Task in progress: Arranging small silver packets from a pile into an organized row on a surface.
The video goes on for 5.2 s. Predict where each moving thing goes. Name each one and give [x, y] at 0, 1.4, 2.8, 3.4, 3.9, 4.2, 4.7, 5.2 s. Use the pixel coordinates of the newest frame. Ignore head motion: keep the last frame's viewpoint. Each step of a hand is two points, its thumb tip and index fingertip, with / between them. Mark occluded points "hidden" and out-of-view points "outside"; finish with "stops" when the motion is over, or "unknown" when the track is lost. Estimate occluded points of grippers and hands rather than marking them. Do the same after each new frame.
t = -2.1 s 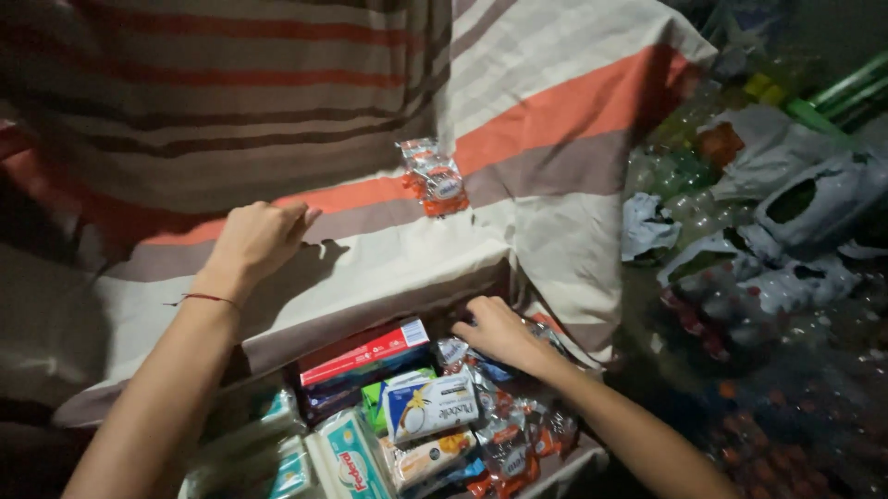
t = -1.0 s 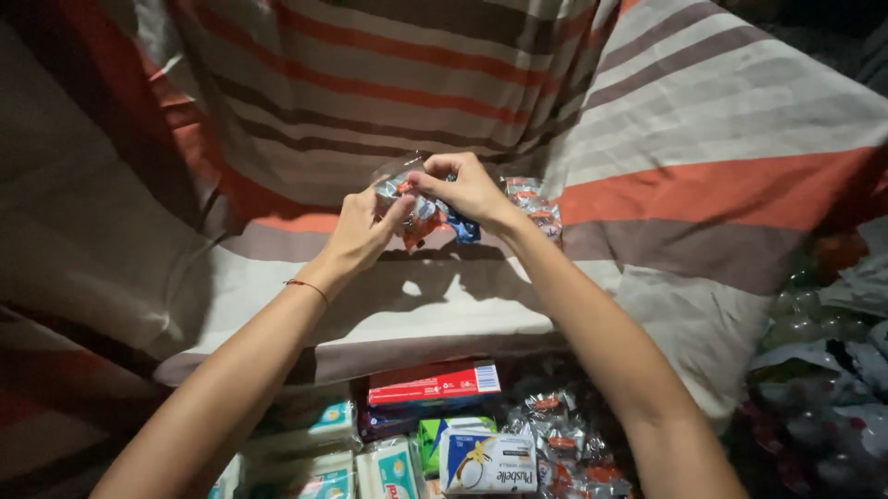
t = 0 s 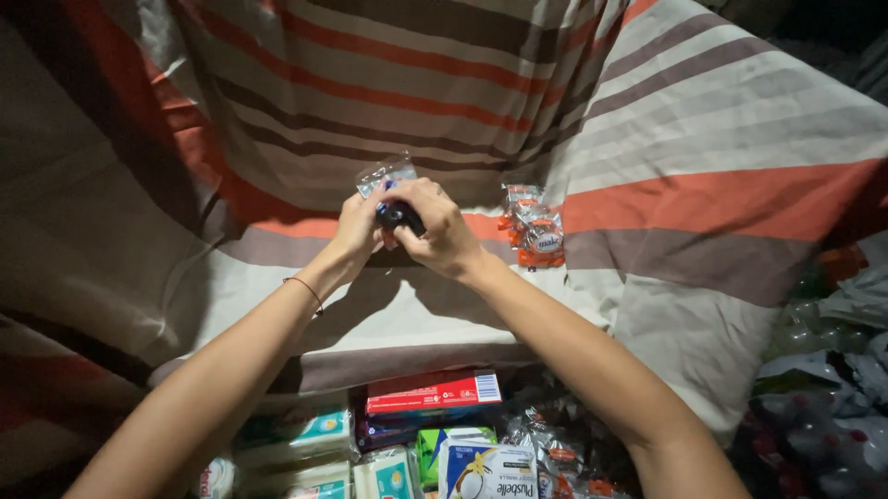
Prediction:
blue cleaning cloth: [398, 215] [383, 183] [382, 196] [387, 189] [372, 185] [374, 181] [384, 202] [406, 205]
silver and orange scourer packet: [387, 182] [374, 193] [389, 232] [375, 195] [378, 174] [365, 168] [356, 174] [380, 174]
left hand: [387, 180]/[397, 198] [356, 165]/[380, 177] [351, 147]/[429, 190] [375, 165]/[403, 181] [357, 160]/[389, 169] [351, 156]/[381, 164] [339, 157]/[359, 155] [369, 159]/[368, 161]
right hand: [398, 224]/[381, 200] [403, 206]/[381, 165] [380, 212]/[377, 178] [375, 209]/[383, 167] [379, 227]/[350, 215] [372, 220]/[353, 209] [389, 209]/[371, 183] [414, 211]/[395, 162]

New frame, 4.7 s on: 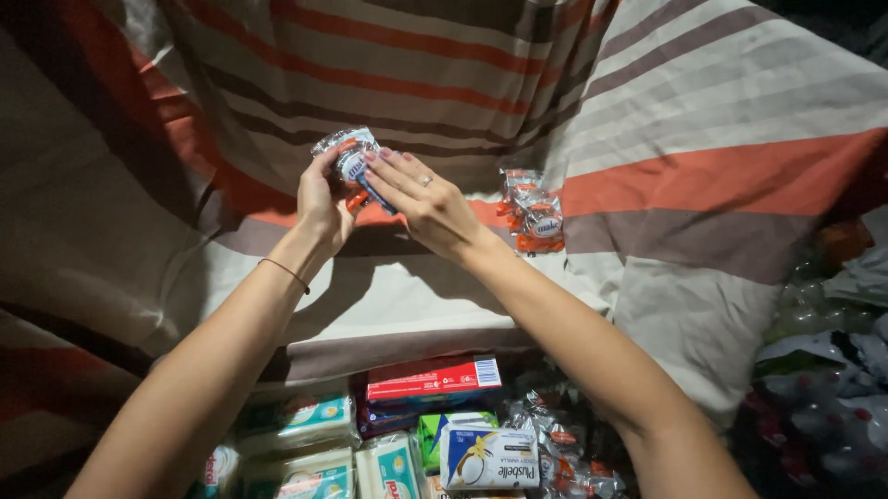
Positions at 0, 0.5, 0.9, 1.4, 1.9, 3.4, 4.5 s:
blue cleaning cloth: [379, 193] [402, 195] [356, 190] [367, 196] [386, 176] hidden [554, 224]
silver and orange scourer packet: [351, 165] [375, 164] [369, 164] [369, 172] [369, 180] [350, 171] [496, 231]
left hand: [332, 147]/[353, 145] [363, 149]/[363, 151] [325, 144]/[397, 154] [329, 139]/[412, 153] [349, 154]/[390, 168] [296, 141]/[343, 131] [403, 181]/[397, 145]
right hand: [384, 199]/[365, 173] [410, 201]/[389, 151] [368, 221]/[347, 175] [363, 220]/[354, 170] [363, 211]/[382, 147] [416, 180]/[393, 176] [512, 210]/[503, 205]

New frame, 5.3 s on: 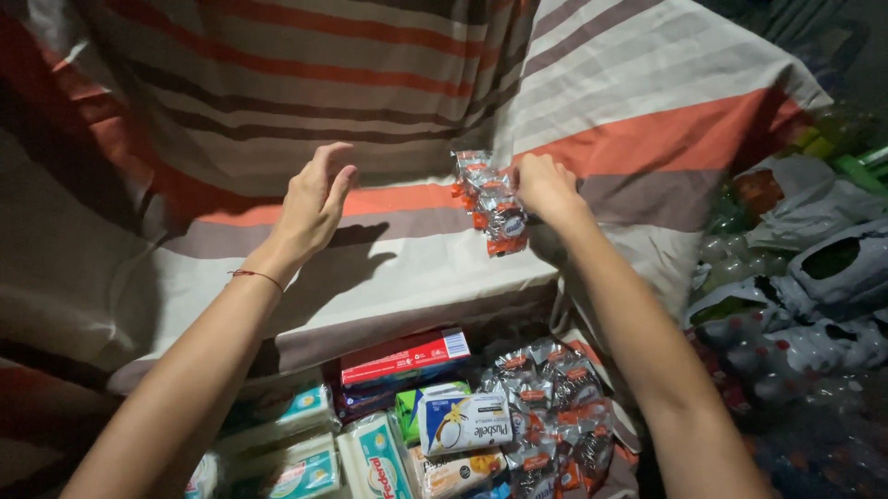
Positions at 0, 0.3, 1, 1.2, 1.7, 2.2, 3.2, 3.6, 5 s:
blue cleaning cloth: hidden hidden hidden hidden [565, 278] [407, 181] [369, 166] [322, 196] [332, 172]
silver and orange scourer packet: hidden hidden hidden [524, 377] [521, 316] [363, 188] [336, 200] [303, 187] [303, 155]
left hand: [350, 169]/[351, 147] [353, 172]/[354, 153] [350, 182]/[352, 176] [352, 181]/[353, 175] [361, 184]/[363, 178] [352, 162]/[366, 177] [300, 161]/[337, 182] [252, 157]/[331, 162] [276, 147]/[320, 130]
right hand: [522, 191]/[512, 191] [529, 202]/[521, 192] [514, 389]/[513, 371] [509, 392]/[496, 370] [524, 283]/[516, 259] [361, 153]/[363, 133] [369, 181]/[356, 143] [311, 224]/[302, 189] [327, 201]/[314, 207]

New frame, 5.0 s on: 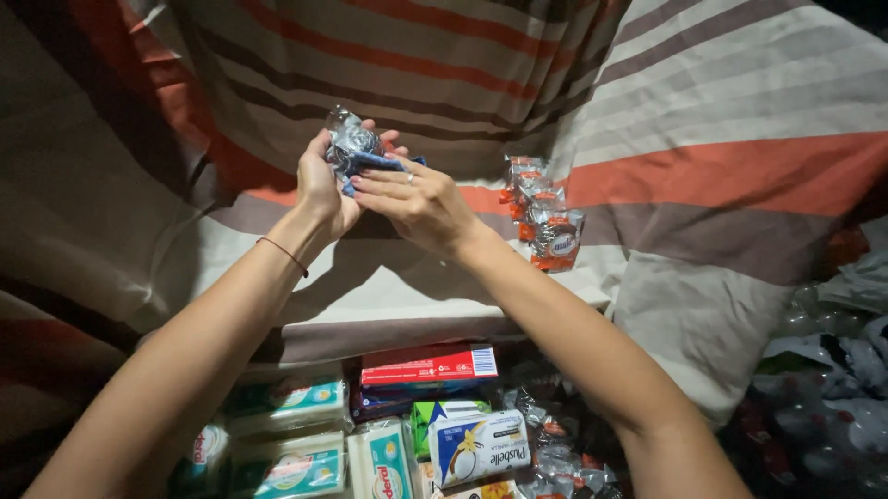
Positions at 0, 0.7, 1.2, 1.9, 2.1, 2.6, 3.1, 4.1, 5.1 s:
blue cleaning cloth: [377, 166] [402, 134] [371, 149] [378, 160] [387, 151] [380, 157] [398, 141] [375, 159] [411, 135]
silver and orange scourer packet: [351, 144] [364, 149] [359, 143] [375, 188] [376, 184] [345, 148] [368, 138] [361, 128] [362, 144]
left hand: [326, 133]/[372, 121] [330, 125]/[362, 114] [301, 122]/[393, 125] [336, 116]/[413, 140] [354, 129]/[397, 142] [299, 124]/[339, 108] [391, 147]/[374, 117] [361, 122]/[362, 118] [351, 118]/[367, 124]
right hand: [368, 196]/[354, 200] [414, 162]/[394, 132] [369, 199]/[342, 176] [363, 218]/[361, 151] [367, 212]/[372, 140] [359, 200]/[369, 142] [417, 164]/[398, 138] [388, 170]/[377, 160] [420, 158]/[399, 132]

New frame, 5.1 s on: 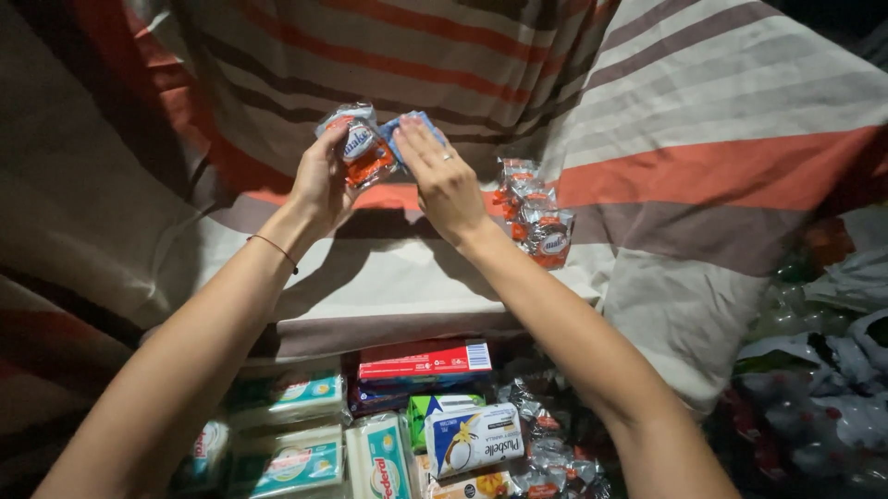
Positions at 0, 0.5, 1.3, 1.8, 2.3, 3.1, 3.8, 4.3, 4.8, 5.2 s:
blue cleaning cloth: [408, 136] [366, 149] [380, 158] [442, 153] [495, 190] hidden hidden hidden hidden [629, 308]
silver and orange scourer packet: [359, 146] [359, 126] [380, 185] [395, 183] [430, 198] [562, 256] [569, 256] stops
silver and orange scourer packet: hidden hidden hidden hidden hidden hidden hidden [589, 419] [587, 427] [561, 329]
left hand: [349, 120]/[364, 126] [346, 114]/[371, 124] [355, 127]/[425, 166] [391, 145]/[407, 160] [384, 146]/[392, 130] [399, 168]/[397, 140] [397, 174]/[405, 162] [399, 173]/[404, 175] [397, 176]/[405, 171] [405, 174]/[408, 151]
right hand: [417, 158]/[396, 133] [360, 196]/[340, 162] [363, 201]/[373, 145] [413, 142]/[422, 125] [452, 177]/[448, 167] [574, 234]/[567, 227] [568, 341]/[565, 321] [605, 438]/[584, 380] [580, 407]/[584, 398] [592, 301]/[591, 287]

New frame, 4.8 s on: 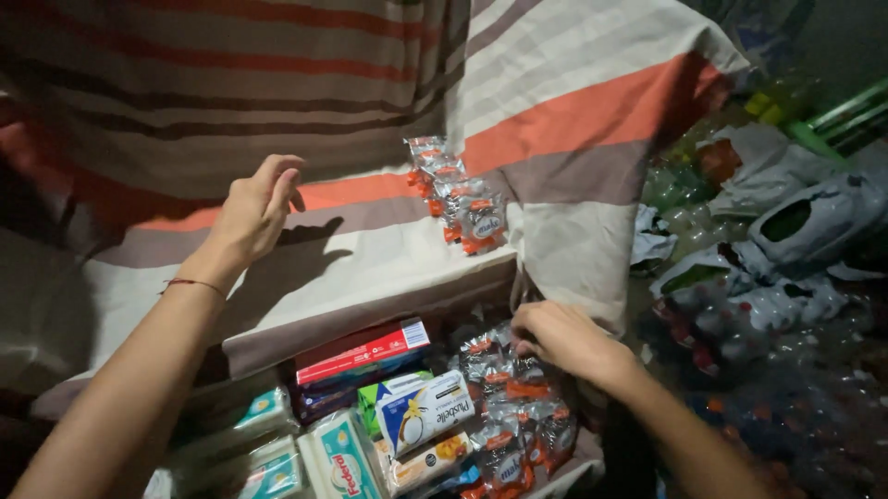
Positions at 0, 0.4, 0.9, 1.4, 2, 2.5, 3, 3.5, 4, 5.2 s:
blue cleaning cloth: hidden [523, 252] [349, 176] [322, 161] [311, 163] [248, 173] [233, 172] [249, 156] [257, 128] [249, 144]
silver and orange scourer packet: [526, 370] [469, 286] [308, 186] [292, 190] [279, 179] [244, 154] [221, 153] [221, 162] [254, 169] [264, 192]
left hand: [291, 172]/[301, 166] [296, 169]/[296, 145] [326, 209]/[304, 131] [268, 148]/[285, 159] [233, 138]/[267, 124] [215, 145]/[256, 128] [176, 145]/[219, 119] [172, 142]/[215, 121] [212, 130]/[242, 122] [225, 127]/[273, 134]
right hand: [517, 353]/[519, 345] [492, 253]/[488, 241] [303, 150]/[307, 146] [303, 152]/[323, 116] [299, 160]/[285, 138] [260, 205]/[240, 180] [265, 198]/[229, 183] [287, 178]/[247, 153] [316, 156]/[261, 109] [256, 179]/[253, 129]

